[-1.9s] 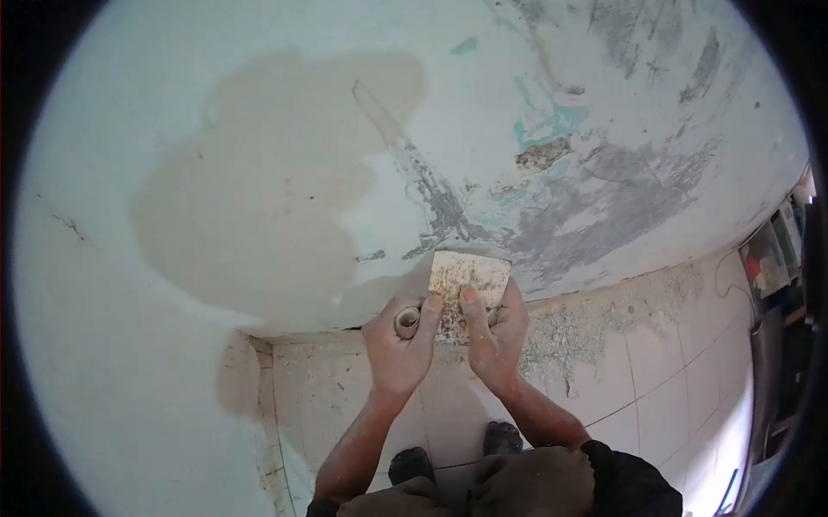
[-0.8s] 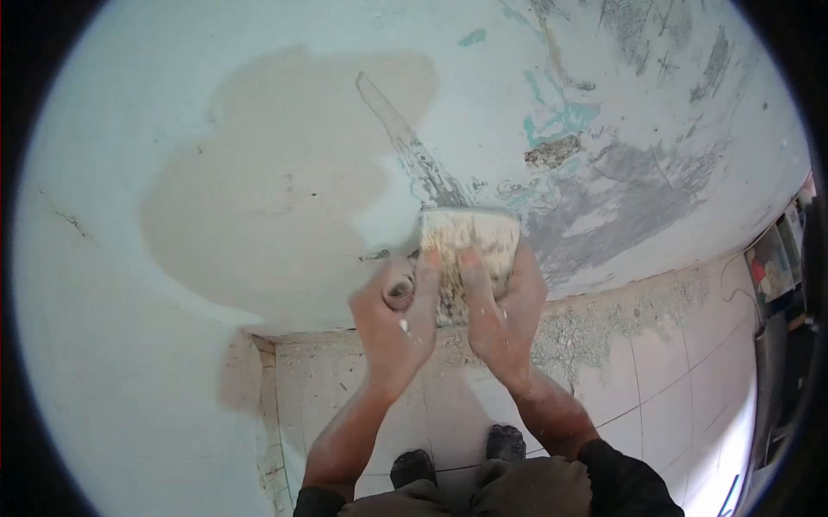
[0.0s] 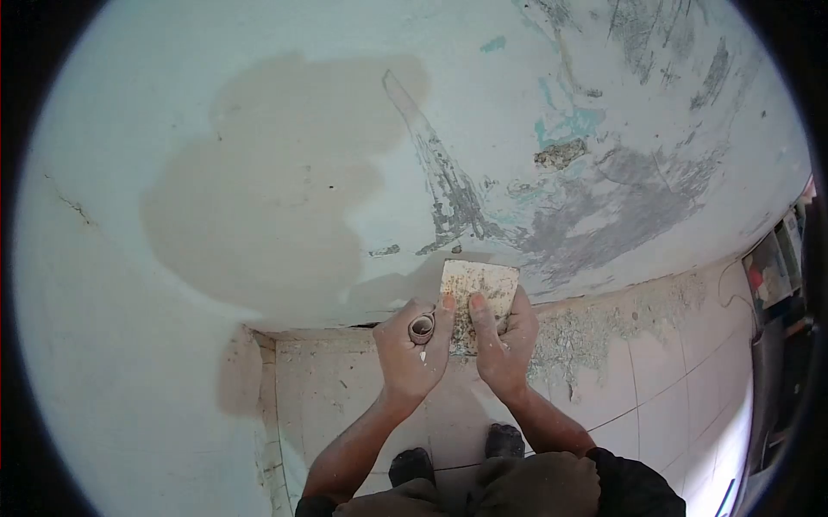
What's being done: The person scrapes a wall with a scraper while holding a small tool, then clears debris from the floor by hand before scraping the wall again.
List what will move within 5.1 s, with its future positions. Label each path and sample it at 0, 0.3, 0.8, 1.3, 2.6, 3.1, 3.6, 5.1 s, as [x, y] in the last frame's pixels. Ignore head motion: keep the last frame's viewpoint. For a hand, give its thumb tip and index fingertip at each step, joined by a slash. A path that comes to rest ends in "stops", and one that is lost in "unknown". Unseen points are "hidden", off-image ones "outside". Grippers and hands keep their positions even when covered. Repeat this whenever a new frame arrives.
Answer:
flat rectangular paint-stained scraper blade: [476, 305] [483, 273] [476, 262] [487, 271] [465, 280] [464, 280] [464, 254] [457, 283]
small tool with hollow tubular handle: [420, 330] [418, 296] [410, 287] [421, 292] [405, 298] [403, 297] [386, 268] [395, 298]
left hand: [441, 299]/[434, 326] [449, 265]/[437, 293] [441, 257]/[431, 288] [452, 266]/[436, 298] [434, 271]/[420, 305] [430, 267]/[422, 293] [426, 235]/[420, 274] [425, 270]/[427, 296]
right hand: [478, 294]/[480, 282] [485, 263]/[488, 250] [481, 253]/[482, 241] [488, 265]/[490, 252] [469, 272]/[473, 263] [473, 264]/[475, 253] [474, 240]/[473, 231] [463, 271]/[467, 263]

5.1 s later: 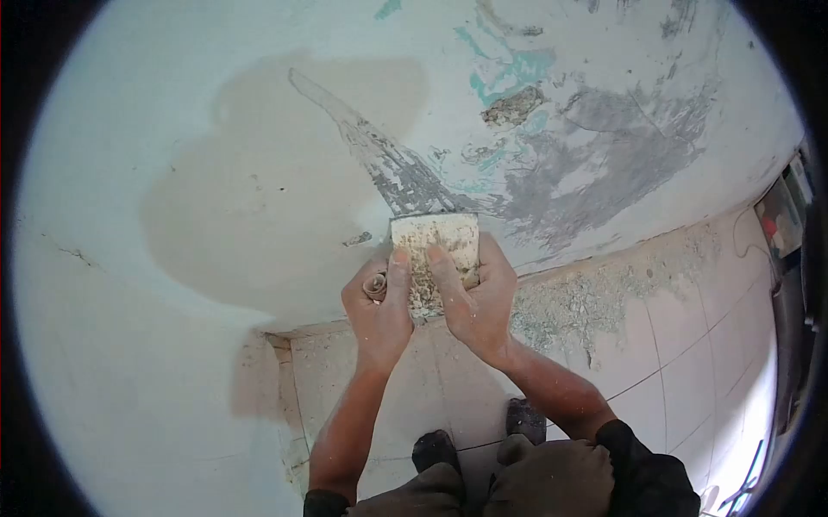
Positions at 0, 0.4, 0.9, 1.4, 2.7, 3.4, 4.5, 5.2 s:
flat rectangular paint-stained scraper blade: [435, 262] [438, 264] [424, 236] [385, 160] [437, 273] [441, 274] [429, 250] [414, 211]
small tool with hollow tubular handle: [374, 286] [379, 289] [353, 263] [287, 204] [395, 297] [400, 302] [371, 278] [339, 241]
left hand: [399, 254]/[407, 280] [394, 250]/[396, 277] [380, 220]/[387, 262] [328, 154]/[341, 212] [406, 270]/[407, 295] [406, 270]/[404, 291] [391, 242]/[386, 280] [362, 211]/[360, 250]
right hand: [437, 250]/[443, 240] [441, 246]/[448, 233] [428, 220]/[436, 208] [396, 145]/[409, 143] [434, 262]/[438, 253] [438, 264]/[442, 253] [426, 237]/[436, 231] [409, 204]/[417, 196]

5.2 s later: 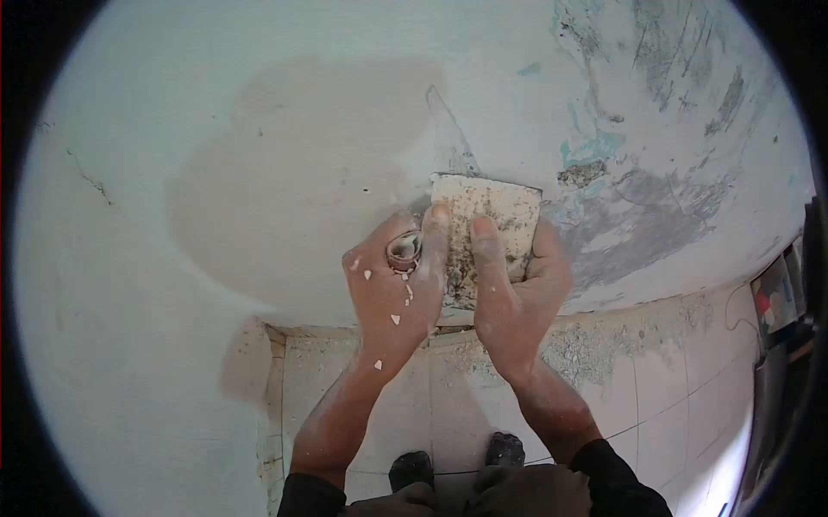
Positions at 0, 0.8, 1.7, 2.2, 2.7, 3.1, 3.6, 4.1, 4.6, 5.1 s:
flat rectangular paint-stained scraper blade: [483, 240] [483, 211] [469, 315] [466, 298] [459, 283] [460, 273] [458, 296] [463, 261] [461, 254] [462, 281]
small tool with hollow tubular handle: [404, 252] [385, 216] [418, 322] [411, 304] [404, 298] [395, 290] [403, 309] [392, 271] [385, 265] [393, 285]
left hand: [434, 229]/[420, 265] [431, 171]/[412, 223] [440, 291]/[428, 311] [435, 277]/[425, 303] [430, 273]/[424, 304] [431, 259]/[423, 292] [425, 270]/[413, 308] [426, 243]/[421, 282] [422, 237]/[413, 287] [423, 248]/[411, 297]
right hand: [483, 234]/[488, 228] [490, 183]/[494, 178] [474, 297]/[481, 290] [469, 287]/[471, 280] [468, 275]/[472, 268] [467, 262]/[473, 254] [465, 272]/[469, 264] [475, 245]/[479, 239] [478, 242]/[478, 243] [476, 254]/[471, 246]

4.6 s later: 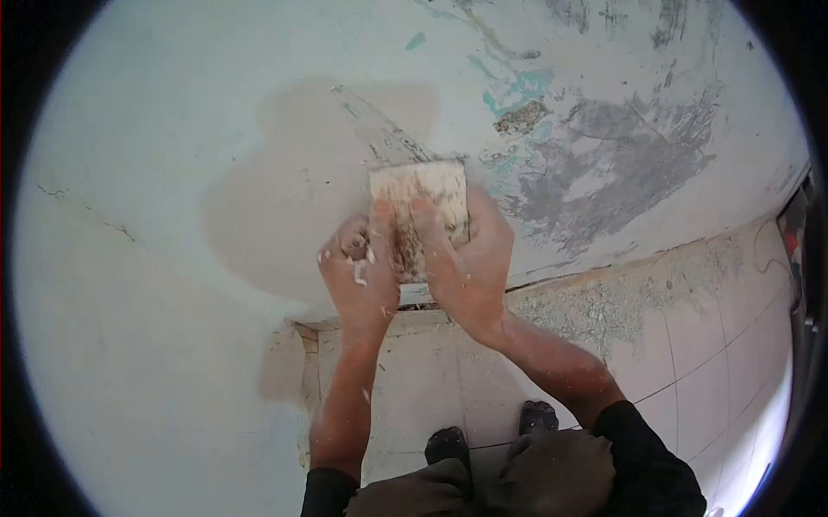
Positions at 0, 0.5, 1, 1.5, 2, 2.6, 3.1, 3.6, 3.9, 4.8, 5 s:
flat rectangular paint-stained scraper blade: [419, 221] [428, 246] [405, 207] [418, 197] [480, 305] [426, 213] [382, 182] [421, 261] [369, 316] hidden hidden
small tool with hollow tubular handle: [354, 243] [367, 260] [328, 221] [354, 220] [449, 372] [380, 279] [327, 233] [405, 301] hidden hidden hidden
left hand: [382, 213]/[384, 259] [387, 223]/[386, 268] [366, 189]/[369, 238] [383, 193]/[385, 224] [444, 381]/[448, 377] [389, 237]/[407, 248] [344, 191]/[357, 206] [409, 268]/[423, 283] [440, 282]/[438, 280] unknown
right hand: [427, 207]/[434, 208] [433, 219]/[433, 213] [403, 202]/[396, 195] [410, 188]/[403, 180] [512, 315]/[513, 304] [410, 197]/[413, 194] [371, 163]/[375, 163] [413, 243]/[415, 238] [411, 288]/[410, 266] unknown

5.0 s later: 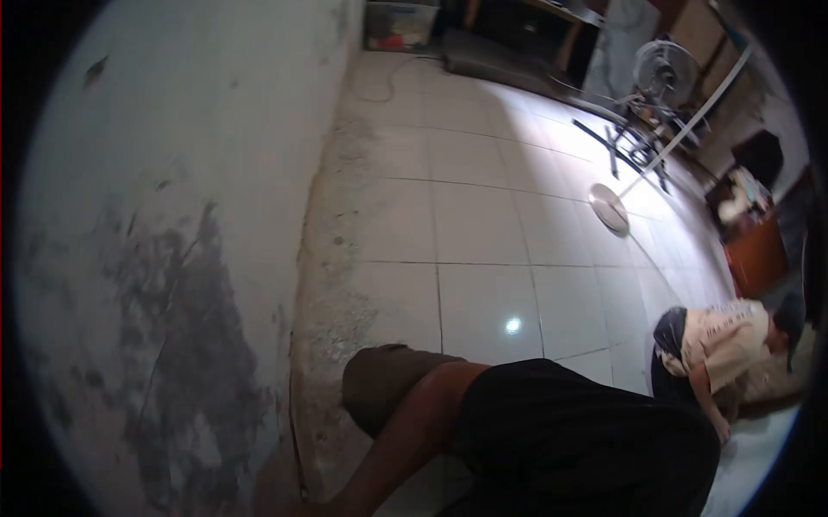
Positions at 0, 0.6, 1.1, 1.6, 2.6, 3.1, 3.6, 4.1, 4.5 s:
left hand: [321, 418]/[303, 402] outside outside outside outside outside outside outside outside

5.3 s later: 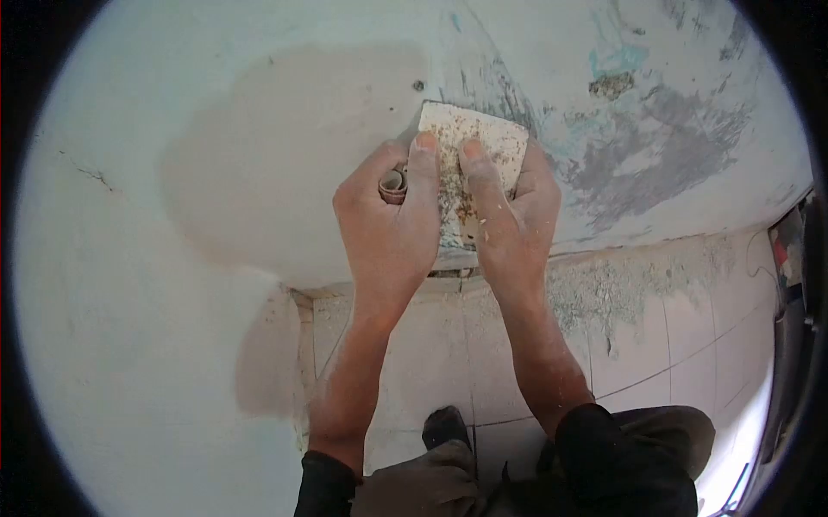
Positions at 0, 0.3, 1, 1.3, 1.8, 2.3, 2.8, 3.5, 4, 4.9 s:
flat rectangular paint-stained scraper blade: [470, 174] [469, 174] [477, 214] [471, 207] [468, 171] [523, 278] [518, 276] [480, 211] [476, 139] [467, 278]
small tool with hollow tubular handle: [393, 186] [394, 183] [413, 219] [410, 218] [384, 181] [387, 427] [373, 392] [415, 238] [365, 162] [420, 303]
left hand: [428, 142]/[427, 183] [426, 147]/[420, 186] [439, 183]/[427, 215] [432, 170]/[424, 206] [427, 147]/[419, 184] [378, 382]/[377, 370] [311, 365]/[333, 345] [439, 198]/[428, 235] [422, 125]/[406, 186] [435, 274]/[428, 298]
right hand: [474, 149]/[475, 144] [475, 140]/[474, 136] [484, 187]/[482, 177] [479, 174]/[480, 168] [478, 147]/[477, 138] [529, 265]/[535, 261] [521, 266]/[529, 258] [484, 179]/[486, 173] [486, 111]/[478, 114] [472, 266]/[467, 267]

